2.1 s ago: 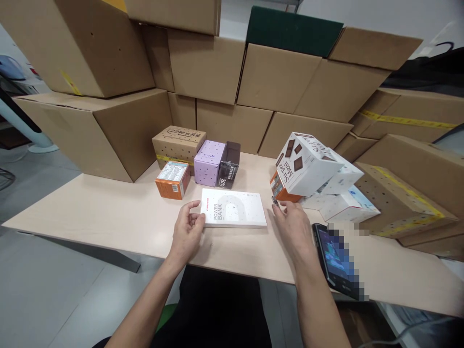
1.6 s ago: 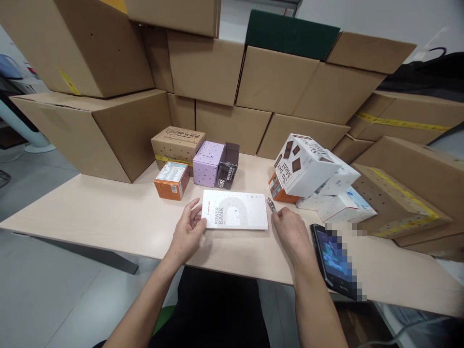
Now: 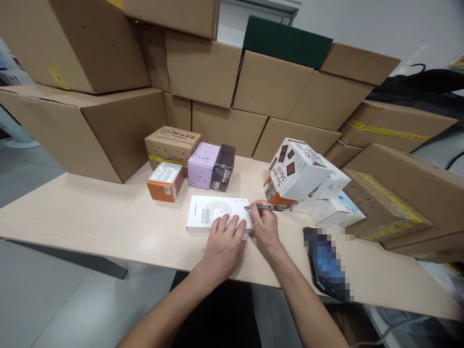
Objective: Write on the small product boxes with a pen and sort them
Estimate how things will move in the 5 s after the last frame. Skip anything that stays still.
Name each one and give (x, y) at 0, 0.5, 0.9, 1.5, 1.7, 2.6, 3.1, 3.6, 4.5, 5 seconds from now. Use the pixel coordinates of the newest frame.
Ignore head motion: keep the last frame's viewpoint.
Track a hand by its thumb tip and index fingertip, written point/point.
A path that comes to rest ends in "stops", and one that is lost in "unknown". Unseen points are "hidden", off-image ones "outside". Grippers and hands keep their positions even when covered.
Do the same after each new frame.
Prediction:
black and grey pen: (268, 207) (265, 207) (268, 207) (268, 209) (273, 223) stops
black handheld scanner: (327, 263) (327, 263) (327, 263) (327, 263) (327, 263) (302, 252) (259, 233) (253, 233) stops
left hand: (242, 238)/(244, 221) (241, 238)/(245, 221) (241, 238)/(244, 221) (243, 242)/(247, 230) (244, 251)/(248, 249) (247, 253)/(245, 259) (236, 223)/(247, 225) (236, 220)/(250, 220) stops
right hand: (253, 203)/(251, 208) (253, 204)/(251, 209) (252, 204)/(251, 208) (266, 214)/(269, 213) (274, 215)/(280, 214) (295, 260)/(321, 250) (253, 251)/(278, 232) (245, 253)/(272, 234) stops

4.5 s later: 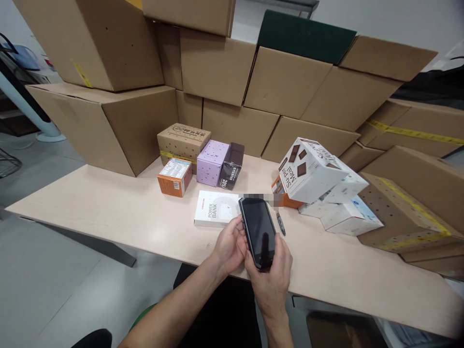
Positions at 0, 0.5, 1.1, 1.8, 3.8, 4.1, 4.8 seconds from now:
white power bank box: (223, 209) (223, 209) (223, 209) (233, 219) (266, 171) stops
black handheld scanner: (258, 231) (258, 231) (338, 262) (343, 267) stops
dark brown printed box: (231, 165) (231, 165) (231, 165) (231, 165) (241, 192) (241, 199) (238, 200)
left hand: (243, 216)/(254, 217) (243, 215)/(255, 219) (246, 240)/(251, 234) (214, 231)/(221, 203) (208, 205)/(212, 189) (210, 212)/(214, 189) (214, 207)/(215, 191)
right hand: (248, 250)/(278, 233) (250, 250)/(279, 234) (321, 268)/(364, 268) (279, 258)/(297, 233) (258, 199)/(261, 176) (254, 211)/(255, 186) (256, 202)/(249, 201)

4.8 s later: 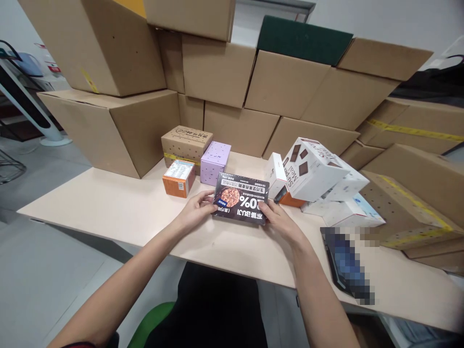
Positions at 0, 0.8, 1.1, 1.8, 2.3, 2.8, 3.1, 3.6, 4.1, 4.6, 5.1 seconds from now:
black and grey pen: hidden hidden hidden hidden (279, 209) (291, 200) (322, 203) (291, 200) (287, 201) (303, 203) (266, 214)
left hand: (219, 206)/(218, 191) (220, 203)/(220, 187) (218, 198)/(221, 190) (223, 212)/(215, 182) (222, 208)/(213, 183) (223, 211)/(216, 186) (223, 212)/(217, 187) (222, 212)/(219, 187) (222, 212)/(219, 187) (222, 211)/(217, 186) (219, 203)/(211, 180)
right hand: (259, 201)/(252, 200) (266, 201)/(266, 187) (270, 202)/(262, 194) (265, 212)/(265, 186) (276, 210)/(281, 213) (292, 192)/(297, 197) (310, 193)/(300, 191) (267, 193)/(264, 197) (264, 193)/(261, 197) (286, 190)/(281, 196) (263, 219)/(274, 229)

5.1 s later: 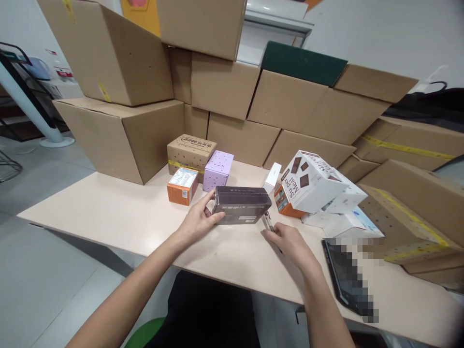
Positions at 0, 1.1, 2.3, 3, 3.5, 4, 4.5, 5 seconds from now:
black and grey pen: (269, 225) (266, 242) stops
black handheld scanner: (349, 277) hidden (267, 243) (265, 225) (264, 223) (273, 225) (341, 271) (344, 273)
left hand: (223, 212)/(215, 189) (219, 212)/(213, 188) (245, 227)/(261, 221) (246, 209)/(261, 209) (246, 210)/(258, 209) (240, 213)/(254, 208) (213, 214)/(199, 192) (226, 215)/(223, 189)
right hand: (266, 229)/(276, 240) (309, 226)/(326, 216) (255, 258)/(289, 235) (253, 239)/(287, 215) (253, 238)/(286, 214) (260, 240)/(299, 218) (325, 274)/(366, 272) (329, 267)/(353, 262)

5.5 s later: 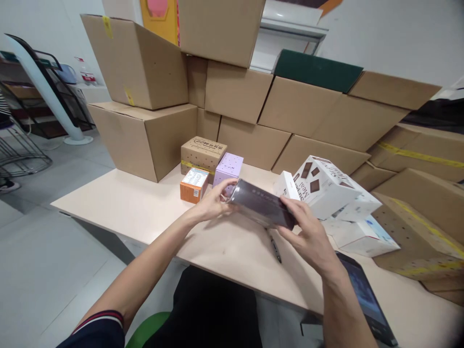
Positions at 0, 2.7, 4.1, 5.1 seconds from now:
black and grey pen: (274, 245) (274, 245) (277, 249) (315, 206)
dark brown printed box: (263, 205) (280, 184) stops
lilac dotted box: (228, 169) (245, 207) (255, 195) (251, 188)
left hand: (239, 208)/(239, 181) (226, 180)/(229, 190) (242, 211)/(232, 166) (239, 207)/(230, 168)

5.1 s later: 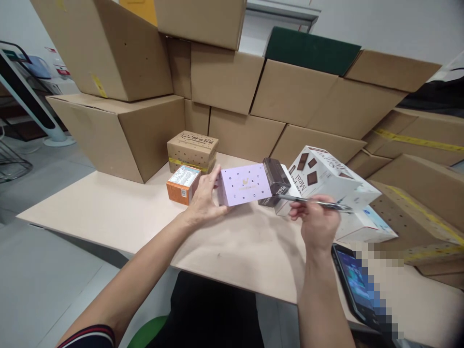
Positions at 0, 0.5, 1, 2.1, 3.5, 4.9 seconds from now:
black and grey pen: (313, 202) (295, 228) (288, 229) (284, 245) (271, 239) hidden
black handheld scanner: (362, 289) (362, 289) (362, 289) (362, 289) (346, 278) (268, 256)
lilac dotted box: (244, 185) (250, 197) stops
left hand: (232, 207)/(219, 164) (235, 213)/(236, 176) (236, 213)/(241, 180) (234, 212)/(236, 177) (227, 212)/(244, 196) (248, 235)/(260, 232)
right hand: (306, 199)/(309, 201) (279, 216)/(279, 212) (269, 216)/(266, 206) (288, 241)/(276, 229) (332, 281)/(366, 273) (246, 260)/(282, 247)

